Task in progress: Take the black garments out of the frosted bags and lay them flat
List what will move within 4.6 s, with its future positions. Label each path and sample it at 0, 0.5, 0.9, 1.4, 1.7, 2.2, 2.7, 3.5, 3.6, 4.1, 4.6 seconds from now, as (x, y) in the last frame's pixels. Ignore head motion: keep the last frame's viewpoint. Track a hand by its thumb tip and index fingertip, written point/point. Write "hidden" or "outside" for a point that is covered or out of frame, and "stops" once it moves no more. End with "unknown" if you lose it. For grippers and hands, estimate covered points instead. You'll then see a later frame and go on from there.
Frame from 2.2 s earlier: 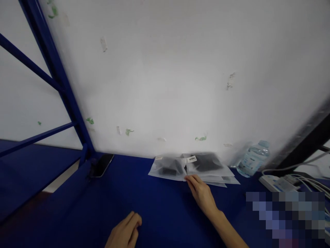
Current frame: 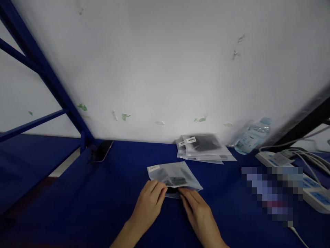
frosted zip bag: (174, 178) (173, 184) (174, 187) (165, 153) (158, 151) stops
black shorts: (174, 180) (176, 185) (179, 191) (169, 209) (169, 209) (166, 208) (177, 195) (171, 197) (173, 213) (165, 219) (159, 208)
left hand: (164, 188)/(167, 192) (161, 209)/(164, 191) (149, 188)/(160, 182) (151, 157)/(152, 151) (138, 153)/(142, 148) (152, 209)/(153, 208) (137, 195)/(141, 195) (114, 228)/(124, 227) (109, 247)/(122, 246) (120, 207)/(131, 193) (126, 173)/(129, 172)
right hand: (182, 198)/(176, 186) (180, 190)/(173, 184) (182, 194)/(175, 192) (178, 229)/(169, 217) (176, 230)/(167, 215) (171, 217)/(168, 212) (216, 194)/(216, 195) (213, 220)/(210, 218) unknown

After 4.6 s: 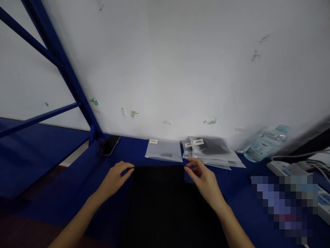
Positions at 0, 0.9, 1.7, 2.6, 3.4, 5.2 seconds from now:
frosted zip bag: (213, 148) (213, 148) (213, 148) (215, 154) (209, 188) (192, 164)
black shorts: (165, 207) (177, 202) (160, 180) stops
black shorts: (213, 147) (213, 147) (214, 146) (213, 153) (207, 187) (202, 197)
left hand: (133, 168)/(136, 168) (151, 197)/(155, 177) (151, 197)/(155, 177) (164, 191)/(166, 178) (183, 198)/(186, 205) (176, 153)/(180, 154)
right hand: (187, 169)/(187, 163) (207, 175)/(205, 177) (225, 162)/(220, 157) (217, 166)/(213, 163) (200, 206)/(192, 196) (207, 210)/(200, 197)

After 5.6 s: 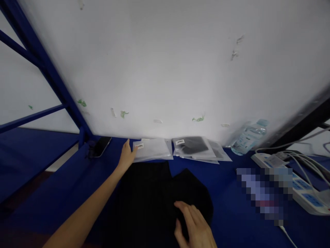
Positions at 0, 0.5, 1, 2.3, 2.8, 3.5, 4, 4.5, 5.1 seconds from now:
black shorts: (187, 196) (183, 196) (188, 201) (147, 210) (151, 214) (142, 193) (155, 195) (157, 193) (165, 217)
left hand: (140, 145)/(139, 140) (168, 201)/(166, 192) (170, 207)/(171, 201) (114, 202)/(117, 201) (107, 218)/(117, 206) (124, 163)/(125, 161) (143, 193)/(147, 175) (143, 193)/(147, 175) unknown
right hand: (177, 217)/(173, 204) (203, 194)/(204, 189) (200, 194)/(206, 177) (195, 198)/(192, 194) (204, 215)/(199, 207) (173, 161)/(173, 162) (203, 203)/(198, 202) (195, 168)/(195, 169) (202, 158)/(200, 156)

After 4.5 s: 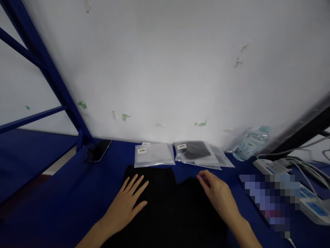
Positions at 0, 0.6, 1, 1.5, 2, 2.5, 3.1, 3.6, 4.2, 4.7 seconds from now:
frosted zip bag: (195, 152) (195, 151) (194, 151) (192, 168) (197, 182) (192, 184) (195, 185) (195, 187) (183, 169) (154, 154)
black shorts: (168, 208) (179, 236) stops
black shorts: (195, 150) (195, 150) (194, 149) (192, 168) (192, 182) (189, 184) (192, 187) (192, 192) (188, 211) (184, 213)
right hand: (199, 175)/(199, 176) (205, 164)/(204, 162) (195, 161)/(193, 158) (202, 169)/(200, 167) (193, 194)/(191, 185) (212, 197)/(210, 190) (204, 200)/(198, 186) (196, 194)/(191, 186) (187, 228)/(178, 217) outside/(164, 221)

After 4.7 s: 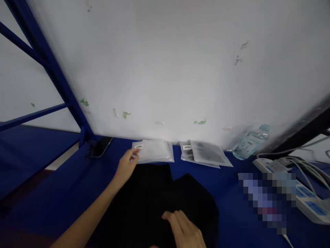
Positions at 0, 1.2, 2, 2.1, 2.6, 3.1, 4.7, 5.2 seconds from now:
black shorts: (180, 207) (181, 203) (158, 213) (159, 218) (153, 213) (151, 198) (167, 184) (167, 184)
left hand: (140, 155)/(141, 150) (146, 191)/(145, 191) (112, 205)/(115, 205) (105, 233)/(108, 233) (107, 210)/(119, 194) (122, 169)/(126, 168) (150, 194)/(155, 180) unknown
right hand: (150, 245)/(161, 214) (220, 193)/(222, 191) (199, 204)/(196, 199) (204, 218)/(200, 213) (190, 203)/(189, 200) (170, 164)/(172, 171) (212, 165)/(210, 163) (221, 157)/(219, 155)

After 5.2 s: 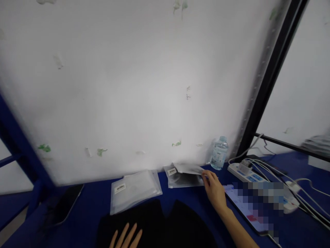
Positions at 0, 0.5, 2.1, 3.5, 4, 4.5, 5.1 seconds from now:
frosted zip bag: (190, 169) (178, 187) (156, 237) outside (151, 202) (129, 192) (130, 193)
black shorts: (190, 170) (181, 188) (159, 237) outside outside outside outside
right hand: (203, 175)/(201, 173) (196, 188)/(194, 185) (183, 225)/(177, 211) outside outside outside outside

